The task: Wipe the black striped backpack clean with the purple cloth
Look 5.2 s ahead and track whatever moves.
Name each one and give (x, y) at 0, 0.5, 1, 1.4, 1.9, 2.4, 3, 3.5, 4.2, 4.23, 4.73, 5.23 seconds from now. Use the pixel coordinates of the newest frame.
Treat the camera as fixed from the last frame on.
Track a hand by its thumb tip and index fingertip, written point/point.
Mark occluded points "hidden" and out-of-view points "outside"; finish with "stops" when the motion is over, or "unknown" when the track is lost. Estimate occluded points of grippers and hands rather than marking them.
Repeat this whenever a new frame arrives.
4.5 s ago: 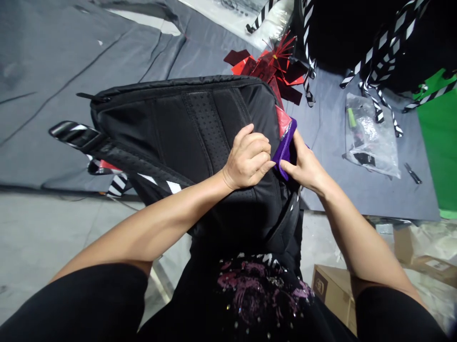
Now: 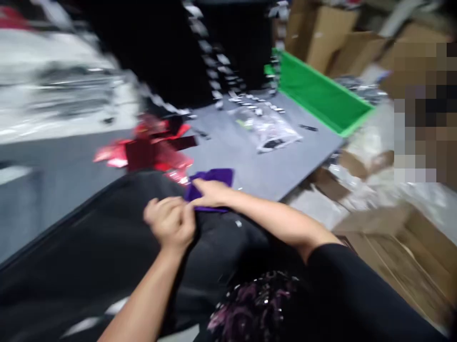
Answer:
black backpack with striped straps: (125, 256) (144, 256) (141, 259) (132, 246) (139, 259) (159, 265) (138, 316) (138, 311) (142, 273) (146, 272) (144, 258) (143, 254)
purple cloth: (212, 185) (209, 186) (208, 183) (210, 183) (208, 186) (213, 191) (226, 201) (224, 211) (187, 206) (189, 206) (180, 199) (192, 206)
left hand: (193, 205)/(193, 209) (185, 207)/(186, 212) (187, 205)/(187, 210) (181, 211)/(186, 213) (187, 206)/(188, 210) (197, 211)/(195, 213) (197, 255)/(179, 260) (194, 247)/(183, 243) (178, 216)/(180, 212) (178, 215)/(180, 212) (182, 211)/(185, 206) (184, 212)/(187, 207)
right hand: (188, 207)/(188, 188) (194, 204)/(187, 192) (193, 201)/(194, 188) (213, 202)/(203, 199) (199, 203)/(196, 196) (203, 208)/(198, 199) (223, 195)/(221, 188) (223, 208)/(221, 203) (193, 213)/(196, 216) (193, 212)/(196, 215) (190, 214)/(191, 213) (199, 219)/(191, 207)

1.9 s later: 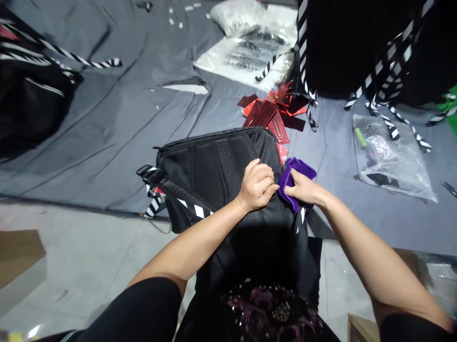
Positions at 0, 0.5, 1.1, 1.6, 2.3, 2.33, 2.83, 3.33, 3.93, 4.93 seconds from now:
black backpack with striped straps: (228, 195) (234, 210) (212, 238) (211, 232) (221, 203) (222, 204) (225, 193) (226, 190) (218, 190) (215, 191)
purple cloth: (296, 179) (298, 186) (311, 209) (312, 221) (277, 185) (278, 186) (276, 175) (279, 187) (279, 186) (285, 195)
left hand: (278, 185)/(272, 186) (282, 195)/(276, 194) (265, 235)/(253, 227) (266, 226)/(262, 214) (267, 187)/(266, 183) (267, 186)/(267, 183) (269, 185)/(271, 181) (270, 186)/(272, 182) (270, 186)/(269, 182) (269, 187)/(267, 184)
right hand: (279, 186)/(280, 178) (281, 194)/(281, 182) (316, 204)/(315, 194) (317, 221)/(313, 211) (278, 194)/(276, 197) (278, 193)/(276, 196) (274, 193)/(273, 191) (275, 202)/(276, 186) (279, 204)/(281, 186) (281, 201)/(286, 196)

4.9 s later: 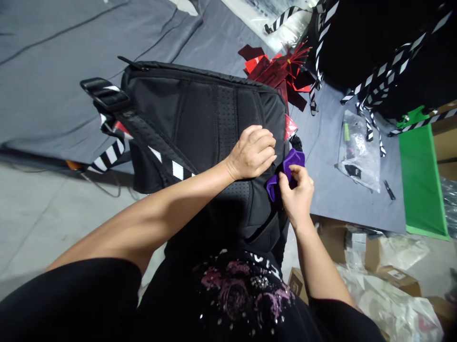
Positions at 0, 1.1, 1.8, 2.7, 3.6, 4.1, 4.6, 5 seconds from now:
black backpack with striped straps: (211, 152) (213, 153) (207, 143) (211, 151) (217, 156) (220, 153) (227, 156) (230, 150)
purple cloth: (286, 170) (288, 158) hidden (277, 182) (277, 182) (274, 177) (281, 191) (300, 196)
right hand: (282, 175)/(287, 171) (279, 170)/(279, 156) unknown

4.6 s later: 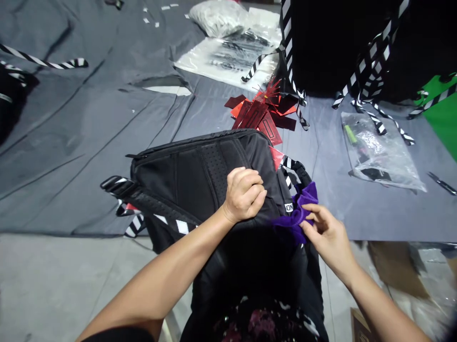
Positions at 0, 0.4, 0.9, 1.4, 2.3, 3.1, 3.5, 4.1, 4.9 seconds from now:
black backpack with striped straps: (218, 204) (219, 197) (215, 199) (214, 204) (190, 298) (251, 309) (263, 288) (256, 253) (258, 246)
purple cloth: (298, 215) (322, 218) (309, 203) (306, 203) (316, 172) (323, 175) stops
left hand: (264, 192)/(264, 194) (263, 192)/(265, 193) (265, 192)/(266, 192) (268, 190)/(268, 190) (219, 243)/(189, 236) (214, 242)/(228, 211) (259, 207)/(275, 163) (262, 203)/(268, 154) (266, 196)/(272, 155)
right hand: (300, 220)/(302, 208) (346, 204)/(340, 201) (297, 189)/(302, 176) (276, 191)/(295, 160) (326, 229)/(338, 176) (257, 258)/(248, 240) (266, 270)/(262, 260) (269, 202)/(268, 161) (295, 178)/(296, 155)

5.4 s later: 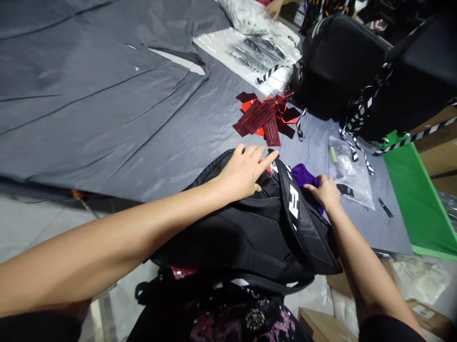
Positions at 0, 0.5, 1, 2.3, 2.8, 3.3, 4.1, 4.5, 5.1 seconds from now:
black backpack with striped straps: (243, 226) (245, 226) (251, 227) (238, 227) (239, 225) (233, 223) (231, 219) (240, 219) (249, 233)
purple cloth: (306, 181) (310, 187) (333, 186) (283, 177) (285, 177) (286, 178) (297, 185) (289, 179) (283, 181)
left hand: (264, 186)/(278, 152) (263, 185)/(277, 154) (264, 184)/(278, 153) (262, 171)/(275, 152) (262, 172)/(275, 152) (262, 168)/(275, 152) (265, 179)/(279, 151) (254, 179)/(275, 149) (234, 181)/(256, 141)
right hand: (308, 183)/(318, 181) (330, 190)/(332, 191) (363, 167)/(357, 168) (265, 207)/(262, 198) (265, 207)/(260, 197) (270, 210)/(263, 200) (296, 203)/(283, 194) (271, 200)/(260, 196) (266, 207)/(258, 199)

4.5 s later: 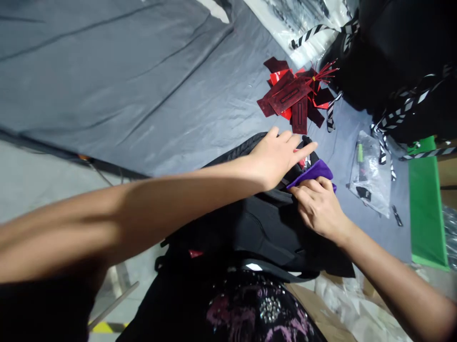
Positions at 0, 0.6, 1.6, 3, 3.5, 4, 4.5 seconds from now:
black backpack with striped straps: (261, 214) (268, 230) (256, 230) (256, 222) stops
left hand: (279, 172)/(311, 142) (257, 172)/(294, 129) (258, 159)/(289, 130) (256, 158)/(289, 130) (259, 161)/(288, 132) (260, 160)/(289, 131) (256, 158)/(287, 131)
right hand: (297, 200)/(285, 192) (290, 206)/(282, 196) (260, 208)/(263, 185) (269, 197)/(273, 189) (260, 199)/(263, 185) stops

